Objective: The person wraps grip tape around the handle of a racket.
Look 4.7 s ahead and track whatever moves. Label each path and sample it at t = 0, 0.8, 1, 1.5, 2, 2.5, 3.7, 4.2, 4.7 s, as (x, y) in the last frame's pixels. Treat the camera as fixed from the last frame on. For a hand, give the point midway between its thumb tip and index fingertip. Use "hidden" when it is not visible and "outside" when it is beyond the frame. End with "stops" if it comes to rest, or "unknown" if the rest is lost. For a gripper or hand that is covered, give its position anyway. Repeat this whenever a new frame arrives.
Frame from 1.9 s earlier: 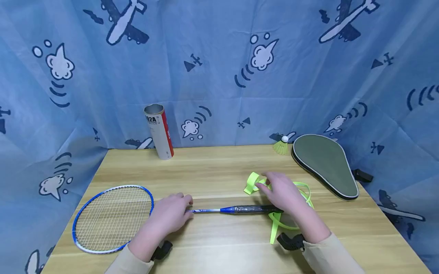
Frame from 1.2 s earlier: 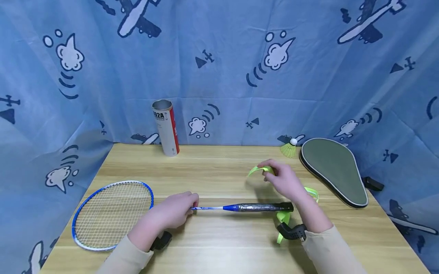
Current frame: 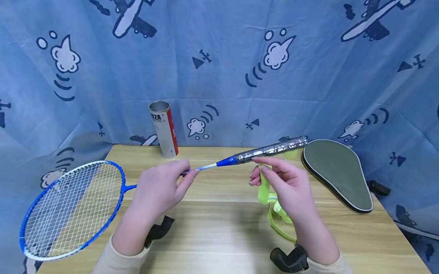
blue and white badminton racket: (199, 169) (198, 171) (199, 172) (198, 174) (196, 183) (196, 188) (182, 174) (185, 178) (185, 183)
neon yellow grip tape: (268, 197) (256, 199) (258, 204) (257, 199) (256, 203) (252, 207) (237, 196) (237, 198) (239, 200)
left hand: (199, 177) (200, 179) (200, 179) (200, 180) (197, 191) (196, 197) (227, 169) (221, 170) (228, 178)
right hand: (266, 164) (254, 168) (256, 170) (254, 167) (248, 183) (254, 179) (246, 163) (242, 176) (240, 180)

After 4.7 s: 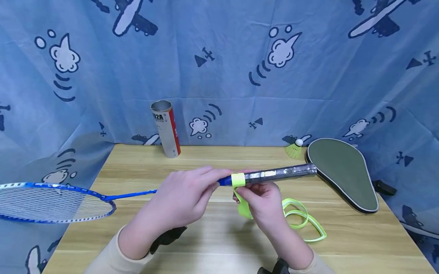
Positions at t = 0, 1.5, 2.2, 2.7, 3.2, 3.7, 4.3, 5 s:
neon yellow grip tape: (244, 203) (242, 206) (238, 202) (244, 201) (243, 203) (239, 197) (242, 199) (242, 191)
left hand: (233, 181) (233, 181) (231, 190) (239, 182) (236, 181) (234, 186) (229, 180) (232, 183)

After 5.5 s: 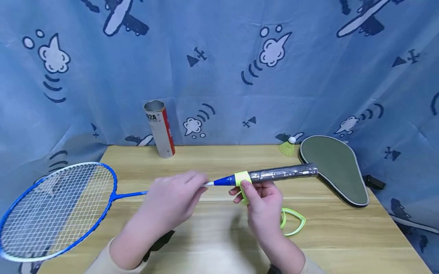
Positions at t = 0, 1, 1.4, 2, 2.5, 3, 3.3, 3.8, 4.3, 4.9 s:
blue and white badminton racket: (189, 187) (179, 188) (178, 186) (176, 190) (175, 192) (175, 187) (175, 190) (174, 187) (171, 189) (170, 190)
left hand: (210, 187) (172, 191) (171, 185) (170, 189) (163, 187) (162, 185) (165, 187) (162, 184) (162, 189) (165, 193)
right hand: (246, 180) (246, 182) (247, 185) (246, 183) (246, 184) (246, 186) (247, 182) (247, 186) (245, 185) (246, 190)

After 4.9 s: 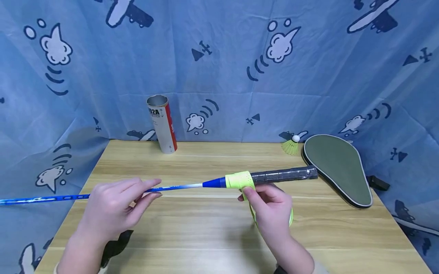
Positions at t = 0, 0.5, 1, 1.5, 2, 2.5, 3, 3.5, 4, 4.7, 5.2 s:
blue and white badminton racket: (174, 188) (176, 193) (177, 198) (173, 182) (174, 180) (176, 180) (174, 180) (171, 179) stops
neon yellow grip tape: (241, 181) (245, 183) (245, 189) (242, 176) (244, 175) (246, 173) (245, 176) (244, 173) stops
left hand: (168, 191) (169, 196) (171, 199) (168, 182) (168, 182) (171, 182) (169, 182) (166, 180) (167, 183) stops
right hand: (251, 189) (255, 192) (257, 197) (254, 184) (257, 183) (259, 181) (259, 184) stops

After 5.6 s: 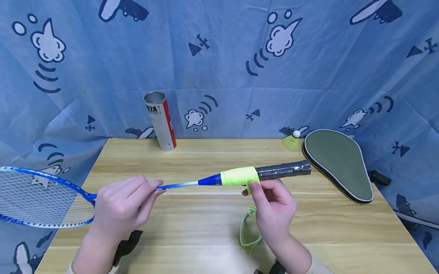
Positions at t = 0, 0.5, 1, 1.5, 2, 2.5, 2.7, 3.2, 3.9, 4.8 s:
blue and white badminton racket: (169, 186) (169, 187) (168, 188) (166, 189) (167, 190) (173, 188) (170, 188) (170, 182) (174, 177) (169, 191)
neon yellow grip tape: (242, 177) (242, 177) (242, 178) (240, 179) (239, 181) (247, 179) (244, 178) (245, 176) (251, 174) (252, 182)
left hand: (171, 186) (171, 189) (172, 192) (168, 192) (170, 193) (171, 190) (170, 191) (168, 183) (168, 175) (164, 190)
right hand: (257, 185) (258, 185) (263, 185) (257, 188) (256, 186) (264, 185) (262, 186) (263, 184) (270, 183) (271, 193)

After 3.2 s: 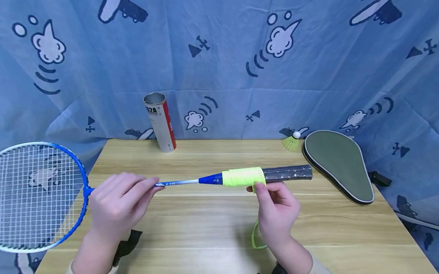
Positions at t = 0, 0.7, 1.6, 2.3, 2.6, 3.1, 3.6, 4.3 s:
blue and white badminton racket: (170, 183) (173, 179) (169, 193) (168, 193) (167, 189) (166, 193) (166, 190) (162, 184)
neon yellow grip tape: (245, 177) (251, 175) (252, 184) (252, 185) (250, 183) (248, 186) (246, 184) (242, 175)
left hand: (167, 184) (168, 177) (164, 192) (164, 195) (163, 190) (163, 193) (164, 191) (160, 184)
right hand: (263, 186) (271, 184) (272, 195) (275, 195) (273, 193) (271, 197) (269, 194) (264, 185)

